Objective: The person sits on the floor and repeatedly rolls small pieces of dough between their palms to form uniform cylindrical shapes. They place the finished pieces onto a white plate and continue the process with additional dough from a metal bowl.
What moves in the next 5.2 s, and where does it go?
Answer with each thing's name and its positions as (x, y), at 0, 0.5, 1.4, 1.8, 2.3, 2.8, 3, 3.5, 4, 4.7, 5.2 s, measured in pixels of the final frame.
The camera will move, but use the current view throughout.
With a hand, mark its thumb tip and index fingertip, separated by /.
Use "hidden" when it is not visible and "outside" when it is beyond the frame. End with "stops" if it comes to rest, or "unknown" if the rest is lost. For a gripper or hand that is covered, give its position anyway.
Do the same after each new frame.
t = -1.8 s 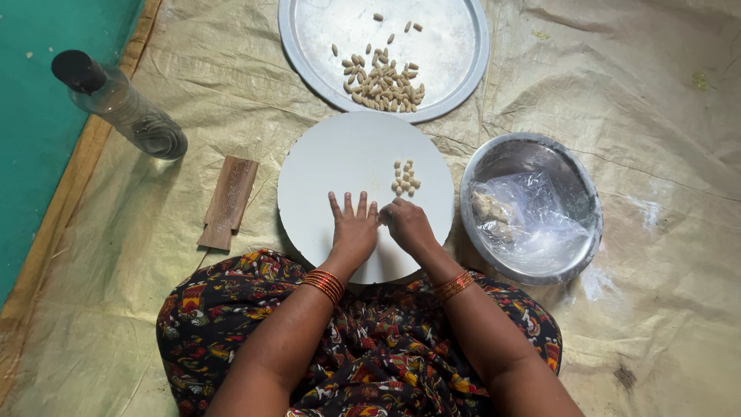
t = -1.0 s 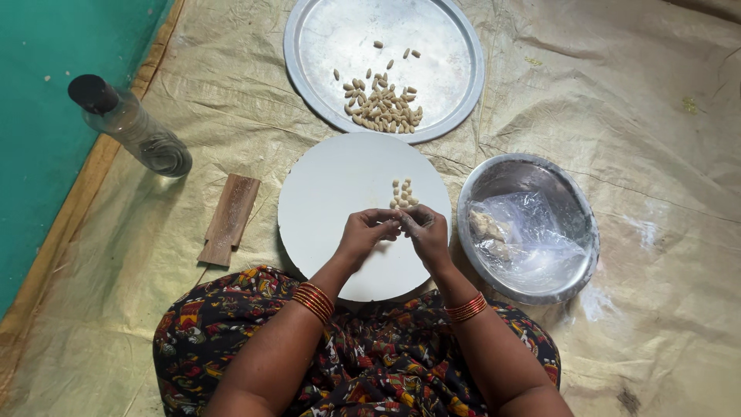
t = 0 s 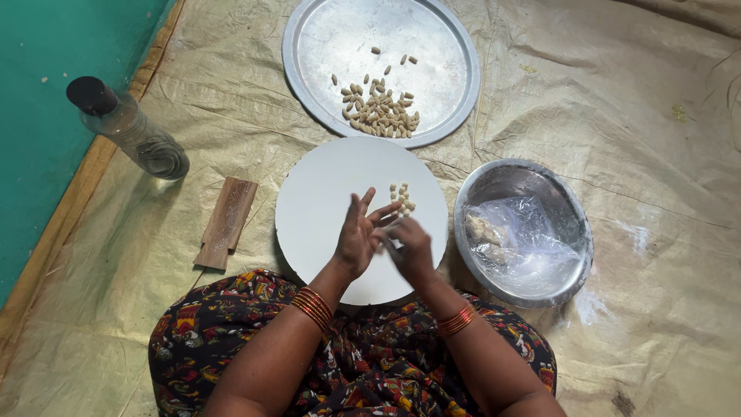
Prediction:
small dough piece: (377, 235) hidden hidden hidden hidden (394, 231) (410, 214) stops
small dough piece: hidden hidden hidden hidden hidden hidden hidden hidden (386, 244) (404, 215) (400, 222)
left hand: (351, 196)/(371, 191) (320, 196)/(359, 180) (303, 190)/(341, 168) (302, 188)/(341, 167) (306, 187)/(345, 167) (327, 185)/(348, 177) (333, 185)/(348, 179) (383, 253)/(381, 215) (359, 258)/(378, 225) (384, 214)/(388, 203) (396, 225)/(392, 221)
right hand: (378, 235)/(381, 235) (355, 281)/(362, 220) (358, 291)/(352, 229) (360, 294)/(352, 232) (363, 269)/(366, 216) (394, 231)/(394, 225) (413, 225)/(412, 221) (384, 252)/(386, 238) (390, 243)/(399, 246) (409, 224)/(401, 217) (402, 225)/(396, 225)

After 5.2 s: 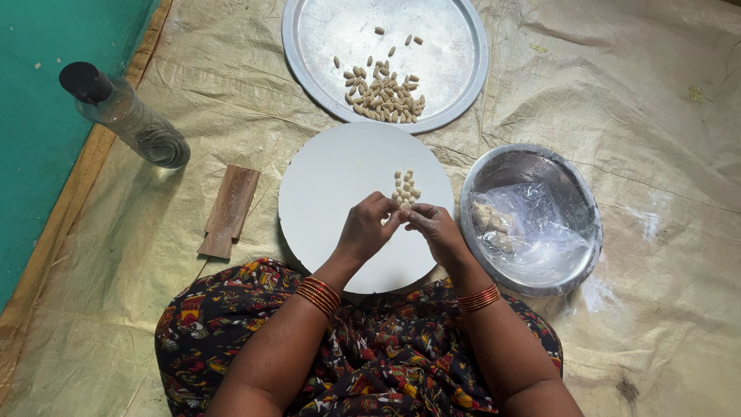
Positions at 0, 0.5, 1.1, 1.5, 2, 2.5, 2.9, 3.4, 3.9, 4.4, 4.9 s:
small dough piece: (404, 210) (418, 195) (413, 203) (377, 219) hidden hidden hidden hidden (394, 203) stops
left hand: (401, 213)/(396, 209) (390, 238)/(378, 232) (386, 236)/(377, 217) (360, 181)/(383, 177) (307, 173)/(344, 157) (299, 176)/(337, 154) (302, 178)/(343, 158) (318, 176)/(364, 161) (379, 186)/(391, 182) (394, 207)/(395, 203) (393, 211)/(390, 207)
right hand: (407, 213)/(400, 213) (421, 202)/(415, 196) (411, 208)/(409, 204) (376, 225)/(375, 216) (355, 275)/(354, 213) (355, 273)/(355, 215) (356, 268)/(358, 213) (363, 260)/(367, 204) (396, 212)/(394, 202) (396, 215)/(395, 202) (395, 215)/(396, 208)

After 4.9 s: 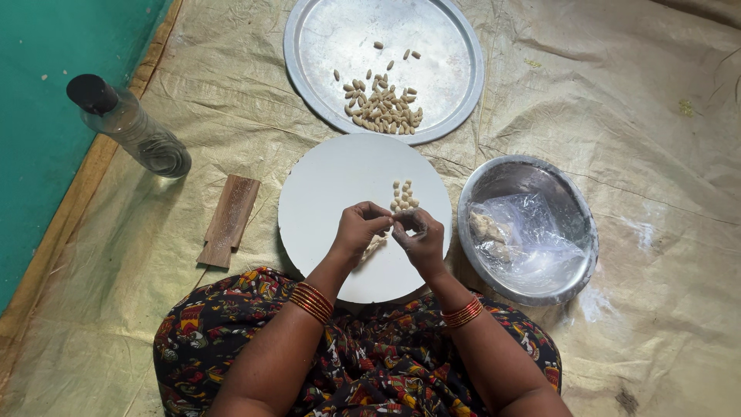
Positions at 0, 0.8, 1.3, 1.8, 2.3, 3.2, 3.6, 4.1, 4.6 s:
small dough piece: (393, 218) hidden hidden hidden hidden (417, 208) (432, 217) stops
small dough piece: hidden hidden hidden hidden hidden hidden hidden (387, 238) (416, 202)
left hand: (391, 220)/(388, 216) (391, 213)/(395, 207) (379, 212)/(369, 181) (346, 185)/(362, 183) (312, 183)/(344, 170) (360, 185)/(355, 178) (388, 251)/(380, 209) (370, 260)/(375, 224) (384, 237)/(380, 217)
right hand: (393, 224)/(394, 217) (374, 248)/(369, 242) (387, 220)/(383, 202) (367, 241)/(367, 233) (362, 271)/(350, 225) (420, 213)/(422, 212) (386, 251)/(388, 246) (389, 237)/(397, 241) (429, 208)/(419, 200)

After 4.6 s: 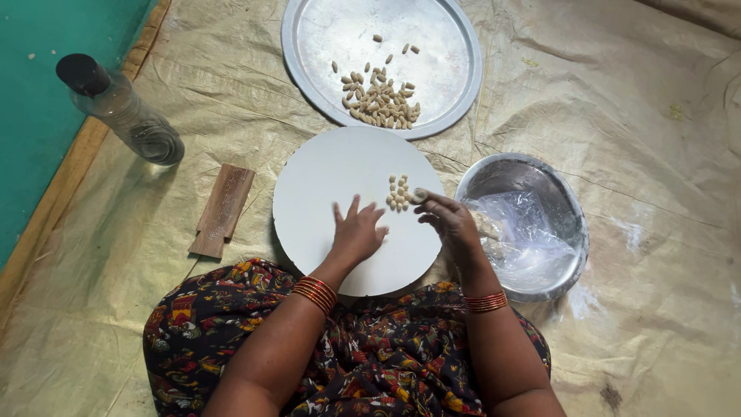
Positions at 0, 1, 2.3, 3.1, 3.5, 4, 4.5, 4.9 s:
small dough piece: (417, 197) (365, 221) hidden hidden (400, 210) (400, 207) (403, 213) (386, 194)
left hand: (384, 231)/(380, 212) (328, 179)/(369, 166) (322, 181)/(367, 163) (325, 182)/(379, 169) (386, 192)/(404, 196) (394, 208)/(402, 205) (401, 217)/(402, 212) (381, 192)/(388, 186)
right hand: (430, 203)/(420, 195) (379, 233)/(380, 196) (361, 264)/(370, 204) (370, 256)/(362, 212) (400, 218)/(409, 196) (401, 219)/(403, 205) (404, 223)/(411, 219) (394, 220)/(398, 219)

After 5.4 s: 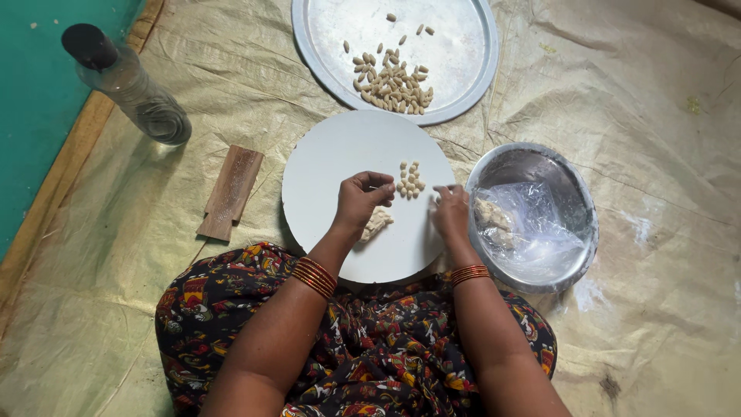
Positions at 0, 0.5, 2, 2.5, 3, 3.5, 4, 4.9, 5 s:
small dough piece: (437, 199) (422, 190) (423, 199) stops
small dough piece: hidden hidden hidden hidden hidden (405, 221) (417, 210) (376, 210) hidden
left hand: (394, 186)/(393, 181) (399, 200)/(399, 190) (384, 254)/(385, 204) (383, 240)/(382, 199) (380, 232)/(386, 207) (376, 228)/(385, 204) (410, 203)/(413, 197) (347, 170)/(372, 163) (337, 159)/(367, 150)
right hand: (435, 206)/(434, 192) (430, 201)/(425, 185) (431, 203)/(434, 174) (422, 198)/(419, 194) (388, 230)/(389, 224) (404, 220)/(404, 223) (434, 210)/(420, 210) (372, 244)/(376, 202) (371, 257)/(370, 209)

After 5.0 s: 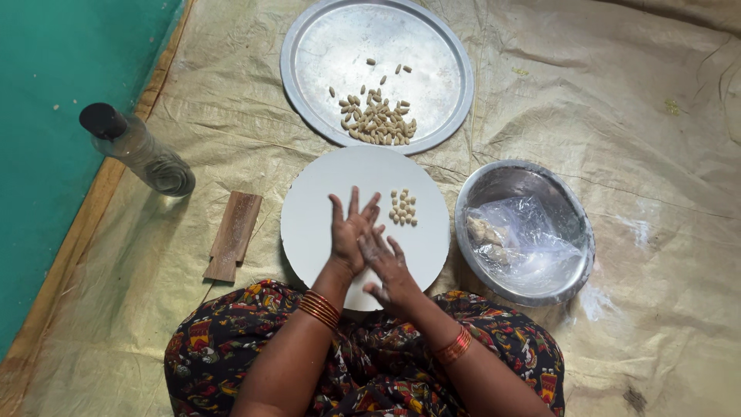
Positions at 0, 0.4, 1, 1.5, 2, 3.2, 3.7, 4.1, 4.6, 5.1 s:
small dough piece: hidden hidden hidden hidden hidden (395, 229) (413, 233) (406, 234) (407, 230) (408, 225)
left hand: (326, 194)/(356, 182) (331, 196)/(365, 185) (331, 205)/(368, 196) (316, 205)/(356, 187) (327, 202)/(373, 188) (365, 199)/(402, 211) (366, 201)/(376, 202) (368, 202)/(377, 204) (371, 206)/(377, 207) (382, 246)/(382, 237)
right hand: (368, 282)/(364, 237) (373, 283)/(371, 232) (371, 285)/(368, 234) (367, 293)/(360, 241) (370, 283)/(366, 229) (399, 235)/(399, 224) (415, 237)/(414, 234) (424, 229)/(418, 221) (415, 236)/(410, 232) (386, 255)/(390, 248)

